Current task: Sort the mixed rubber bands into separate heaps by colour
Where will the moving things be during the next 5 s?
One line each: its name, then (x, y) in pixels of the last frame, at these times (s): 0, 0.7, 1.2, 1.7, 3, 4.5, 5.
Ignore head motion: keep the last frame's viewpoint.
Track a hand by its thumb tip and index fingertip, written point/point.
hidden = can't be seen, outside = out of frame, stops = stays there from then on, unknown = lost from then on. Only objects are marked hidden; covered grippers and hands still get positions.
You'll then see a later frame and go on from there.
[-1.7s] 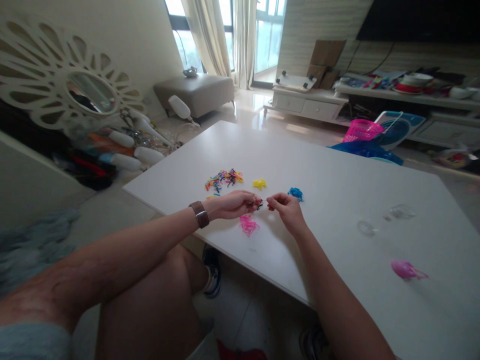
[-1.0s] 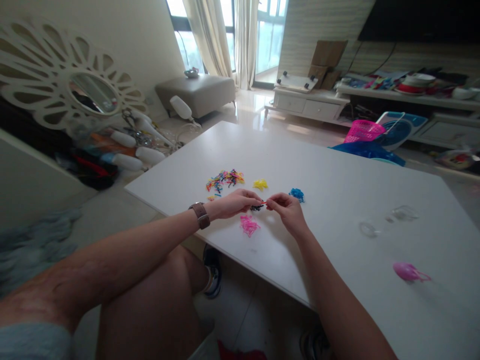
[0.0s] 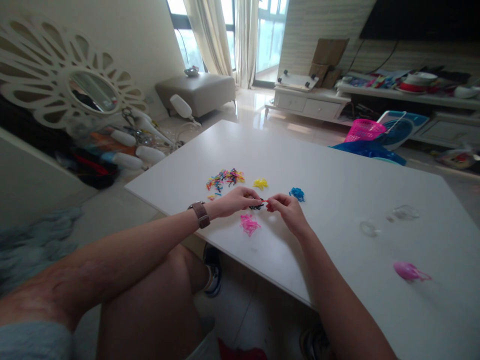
red rubber band: (265, 202) (274, 195) (286, 203) hidden hidden hidden hidden
left hand: (265, 202)/(261, 206) (265, 202)/(260, 204) (259, 198)/(262, 203) (260, 200)/(266, 202) (262, 206)/(262, 204) (259, 193)/(257, 196) (249, 182)/(248, 185)
right hand: (268, 199)/(268, 204) (286, 190)/(287, 194) (289, 201)/(290, 204) (290, 205)/(289, 205) (269, 202)/(270, 206) (284, 192)/(285, 195) (279, 193)/(278, 197)

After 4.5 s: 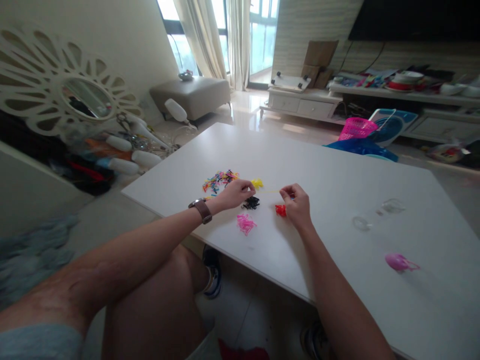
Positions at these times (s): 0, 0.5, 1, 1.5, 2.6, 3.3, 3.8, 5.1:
left hand: (255, 193)/(254, 196) (245, 182)/(244, 186) (254, 176)/(256, 182) (247, 188)/(247, 188) (255, 172)/(262, 177) (268, 192)/(272, 192) (271, 201)/(274, 197) (267, 192)/(266, 189)
right hand: (279, 191)/(280, 194) (274, 193)/(273, 196) (270, 196)/(269, 200) (270, 197)/(269, 200) (272, 196)/(270, 199) (262, 201)/(262, 202) (273, 193)/(273, 195) (269, 196)/(271, 192)

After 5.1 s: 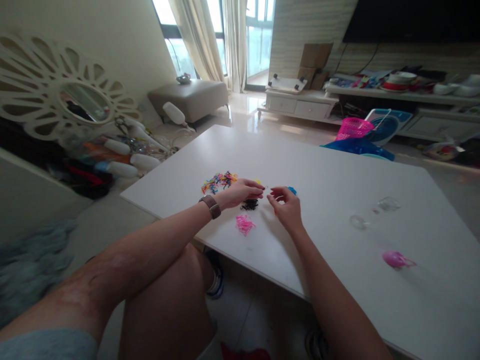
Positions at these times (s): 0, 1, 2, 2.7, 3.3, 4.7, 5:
black rubber band: (263, 189) (266, 194) (271, 189) (243, 200) hidden hidden hidden
left hand: (265, 193)/(264, 190) (265, 197)/(264, 196) (254, 193)/(256, 195) (238, 201)/(240, 203) (240, 200)/(240, 201) (205, 197)/(205, 197) (217, 196)/(215, 195)
right hand: (267, 196)/(269, 192) (268, 195)/(269, 197) (284, 189)/(284, 192) (270, 193)/(270, 196) (269, 195)/(269, 198) (267, 197)/(268, 200) (266, 198)/(266, 201)

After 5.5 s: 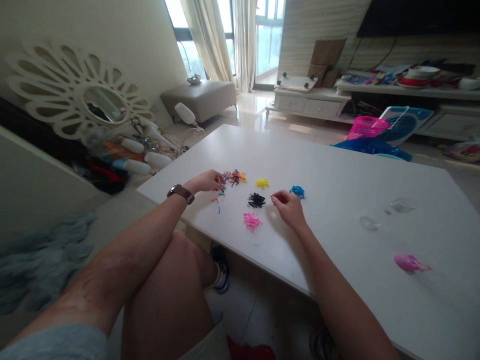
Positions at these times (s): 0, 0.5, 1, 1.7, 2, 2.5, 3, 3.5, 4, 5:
yellow rubber band: hidden hidden (264, 197) (266, 197) (266, 196) (274, 189) (267, 194) (263, 189) (272, 194) (253, 182)
left hand: (226, 190)/(227, 188) (263, 201)/(264, 198) (262, 201)/(261, 199) (262, 199)/(263, 198) (261, 197)/(262, 198) (259, 191)/(259, 192) (263, 195)/(262, 196) (262, 190)/(261, 192) (268, 196)/(269, 196) (255, 182)/(255, 184)
right hand: (272, 197)/(272, 200) (264, 202)/(263, 201) (267, 198)/(266, 201) (269, 198)/(268, 201) (269, 197)/(268, 201) (286, 189)/(284, 193) (271, 195)/(270, 199) (281, 191)/(280, 194) (273, 195)/(273, 198) (277, 192)/(277, 194)

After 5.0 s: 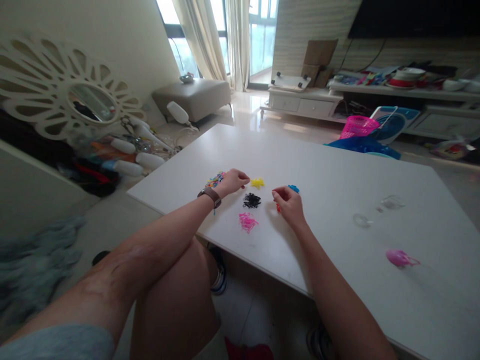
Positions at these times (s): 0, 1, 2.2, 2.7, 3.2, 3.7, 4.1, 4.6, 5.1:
blue rubber band: hidden hidden (259, 200) (260, 199) (261, 198) (264, 192) (271, 188) (265, 191) (297, 191)
left hand: (251, 183)/(251, 184) (220, 186)/(219, 185) (255, 202)/(255, 204) (256, 202)/(256, 203) (255, 199)/(255, 200) (256, 196)/(256, 197) (252, 192)/(253, 193) (256, 194)/(255, 196) (251, 191)/(249, 192)
right hand: (273, 191)/(273, 194) (272, 193)/(272, 195) (261, 204)/(260, 205) (264, 201)/(263, 204) (265, 198)/(267, 200) (269, 194)/(270, 196) (286, 187)/(286, 190) (271, 194)/(271, 197) (296, 191)/(296, 193)

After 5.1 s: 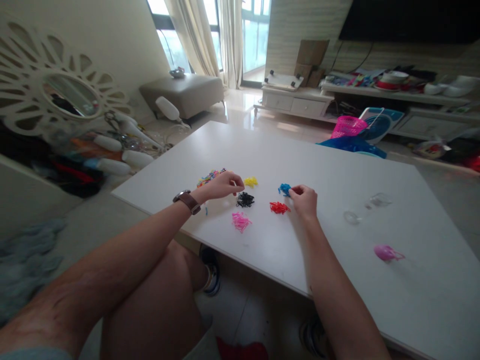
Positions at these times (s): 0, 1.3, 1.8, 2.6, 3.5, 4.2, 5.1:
blue rubber band: hidden (266, 192) (266, 194) (267, 197) (266, 194) (265, 197) (289, 189)
left hand: (244, 190)/(243, 192) (263, 192)/(263, 193) (265, 195)/(264, 198) (266, 198)/(265, 200) (263, 195)/(261, 198) (260, 197)/(260, 200) (236, 183)/(238, 182)
right hand: (289, 190)/(289, 191) (267, 195)/(269, 196) (267, 195)/(268, 198) (268, 196)/(271, 199) (266, 197)/(269, 194) (265, 199)/(268, 197) (289, 188)/(289, 190)

